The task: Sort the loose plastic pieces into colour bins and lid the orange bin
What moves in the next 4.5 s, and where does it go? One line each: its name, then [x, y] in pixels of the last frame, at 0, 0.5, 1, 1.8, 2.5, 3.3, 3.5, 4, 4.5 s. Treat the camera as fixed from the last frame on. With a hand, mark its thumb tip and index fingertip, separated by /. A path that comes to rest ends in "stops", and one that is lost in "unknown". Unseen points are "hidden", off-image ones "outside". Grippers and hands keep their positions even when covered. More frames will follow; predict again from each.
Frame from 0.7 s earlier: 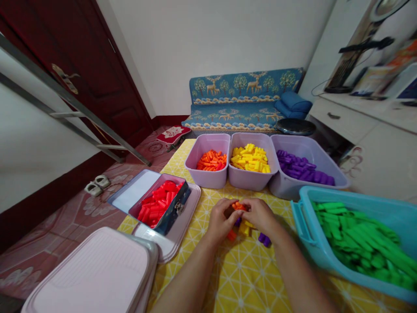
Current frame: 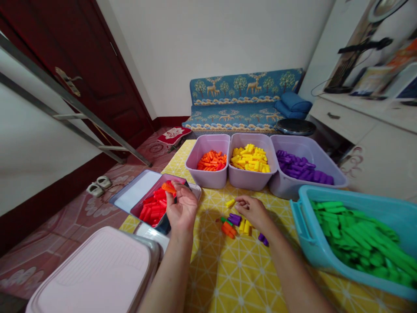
green plastic piece: [224, 220] [224, 220] [224, 220] [224, 220] [224, 220] [224, 220] [225, 218] [227, 213] [228, 207]
bunch of orange plastic pieces: [169, 187] [171, 187] [176, 186] [190, 180] [232, 196] hidden hidden hidden hidden
bunch of orange plastic pieces: [229, 230] [229, 230] [229, 230] [229, 230] [229, 230] [229, 230] [231, 231] [229, 211] [230, 219]
pair of purple plastic pieces: [235, 219] [235, 219] [235, 219] [235, 219] [235, 219] [235, 219] [235, 219] [240, 210] [238, 208]
left hand: [169, 187]/[176, 183] [191, 187]/[196, 186] [177, 188]/[176, 183] [192, 181]/[191, 177] [230, 196]/[227, 194] [234, 199]/[232, 183] [234, 248]/[236, 214] [235, 216]/[238, 206] [226, 212]/[232, 197]
right hand: [236, 207]/[234, 201] [236, 207]/[233, 202] [235, 208]/[232, 204] [234, 206]/[232, 202] [233, 198]/[231, 195] [245, 194]/[242, 190] [247, 211]/[245, 205] [241, 216]/[240, 213] [239, 208]/[240, 208]

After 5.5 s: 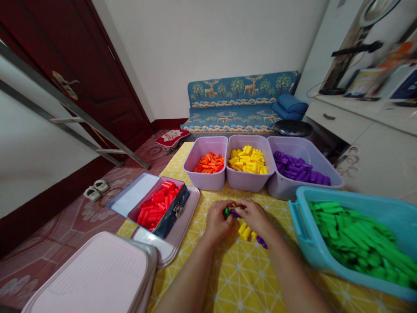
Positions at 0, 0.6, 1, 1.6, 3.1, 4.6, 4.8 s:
green plastic piece: [227, 211] [223, 210] [224, 210] [220, 214] hidden [217, 214] [219, 216]
pair of purple plastic pieces: [235, 213] [236, 211] [236, 211] [236, 211] hidden [230, 204] [237, 207]
yellow plastic piece: hidden [238, 203] [257, 169] hidden hidden hidden hidden
left hand: [230, 217]/[236, 204] [226, 212]/[232, 203] [226, 213]/[234, 206] [270, 256]/[269, 227] [233, 212]/[231, 213] [229, 211]/[229, 203] [231, 213]/[231, 207]
right hand: [235, 210]/[232, 206] [239, 207]/[235, 204] [253, 185]/[254, 173] [243, 194]/[241, 189] [234, 206]/[228, 197] [227, 207]/[224, 204] [234, 210]/[235, 217]

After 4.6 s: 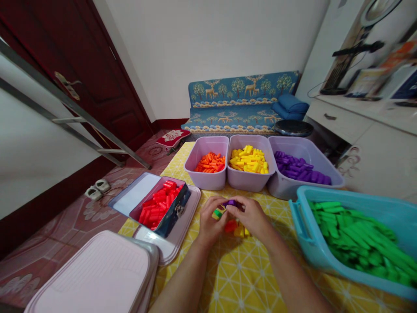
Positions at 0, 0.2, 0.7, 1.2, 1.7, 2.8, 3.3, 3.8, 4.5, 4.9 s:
green plastic piece: [218, 213] [220, 215] [219, 218] [218, 221] [218, 225] [218, 226] [221, 224] [223, 220] [220, 216] [216, 203]
bunch of orange plastic pieces: [230, 226] [230, 226] [230, 226] [225, 217] [227, 223] hidden hidden hidden [227, 208] [228, 206]
pair of purple plastic pieces: [231, 203] [238, 206] [239, 210] [240, 206] [235, 204] hidden hidden hidden hidden hidden
pair of yellow plastic pieces: [238, 230] [238, 230] [238, 230] [231, 213] [225, 205] [226, 222] [225, 218] [236, 226] hidden hidden
yellow plastic piece: [246, 230] [246, 230] [246, 230] [246, 230] [246, 230] [235, 230] [232, 234] stops
left hand: [230, 210]/[230, 202] [232, 212]/[232, 206] [248, 236]/[242, 205] [238, 218]/[237, 206] [222, 200]/[224, 197] [228, 233]/[230, 219] [232, 229]/[231, 222] [235, 227]/[233, 221] [223, 207]/[225, 202] [214, 200]/[219, 195]
right hand: [228, 206]/[225, 204] [235, 209]/[236, 216] [273, 179]/[268, 177] [235, 208]/[234, 205] [235, 201]/[234, 197] [236, 239]/[233, 226] [230, 223]/[230, 220] [240, 219]/[241, 220] [226, 212]/[223, 206] [230, 207]/[228, 203]

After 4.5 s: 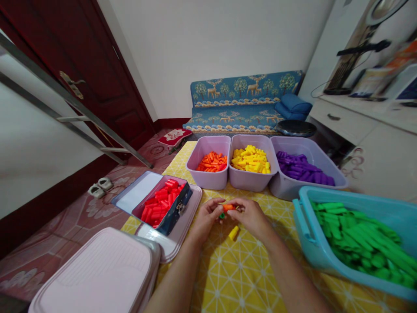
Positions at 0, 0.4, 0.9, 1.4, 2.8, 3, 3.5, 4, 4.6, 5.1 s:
green plastic piece: [222, 216] [217, 203] [224, 229] [224, 229] [247, 188] [335, 176] hidden hidden hidden hidden
bunch of orange plastic pieces: [229, 208] [229, 205] [225, 206] [205, 153] hidden hidden hidden hidden hidden hidden
yellow plastic piece: [234, 233] [234, 233] [234, 233] [234, 233] [234, 233] [234, 233] [234, 233] [230, 233] [251, 169] hidden
left hand: [225, 207]/[226, 202] [216, 200]/[220, 195] [227, 206]/[227, 200] [203, 160]/[204, 152] [224, 206]/[224, 204] [218, 205]/[218, 203] [223, 217]/[222, 220] [202, 197]/[216, 201] [224, 204]/[228, 207] [230, 210]/[234, 211]
right hand: [228, 212]/[224, 206] [232, 207]/[229, 203] [230, 205]/[229, 203] [230, 204]/[229, 203] [250, 190]/[252, 187] [344, 184]/[336, 185] [257, 185]/[256, 183] [235, 235]/[233, 226] [249, 190]/[248, 181] [230, 204]/[229, 209]

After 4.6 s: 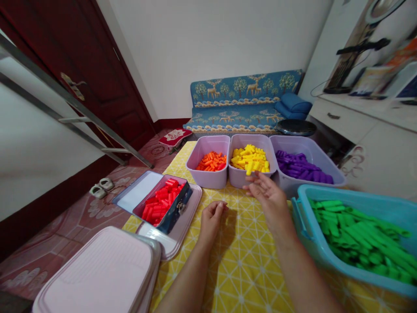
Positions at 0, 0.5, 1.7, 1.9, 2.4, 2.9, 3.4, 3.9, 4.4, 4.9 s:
pink plastic lid: [100, 273] [100, 273] [100, 273] [100, 273] [100, 273] [100, 273] [100, 273] [106, 277] [109, 277] [131, 246]
left hand: [224, 202]/[228, 205] [230, 208]/[234, 210] [230, 211]/[235, 210] [230, 212]/[235, 211] [230, 212]/[235, 211] [230, 213]/[235, 211] [232, 266]/[234, 240] outside/[122, 306] outside outside/[20, 310]
right hand: [248, 188]/[247, 179] [230, 203]/[228, 208] [231, 203]/[230, 206] [232, 204]/[230, 207] [232, 205]/[230, 207] [231, 205]/[231, 207] [228, 228]/[224, 224] [228, 236]/[225, 226] [229, 237]/[225, 227] [183, 271]/[178, 234]

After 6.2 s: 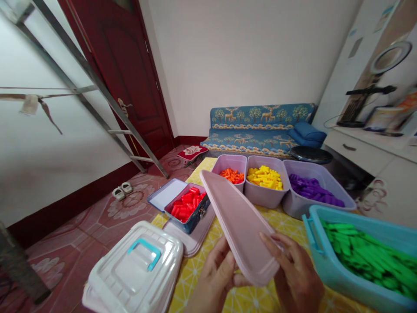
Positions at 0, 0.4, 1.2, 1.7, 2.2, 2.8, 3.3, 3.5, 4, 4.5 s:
pink plastic lid: [238, 226] [233, 199] [228, 168] [227, 168] [228, 168] [229, 169] [229, 168] [228, 169] [226, 169] [227, 159]
left hand: [233, 254]/[241, 232] [218, 218]/[216, 208] [211, 170]/[209, 170] [209, 171]/[207, 175] [210, 172]/[206, 172] [211, 173]/[207, 173] [213, 169]/[208, 173] [220, 172]/[208, 170] [212, 171]/[207, 169] [212, 167]/[208, 166]
right hand: [276, 259]/[265, 235] [268, 248]/[270, 231] [251, 247]/[249, 231] [250, 249]/[244, 237] [249, 250]/[242, 240] [249, 250]/[241, 245] [249, 250]/[241, 248] stops

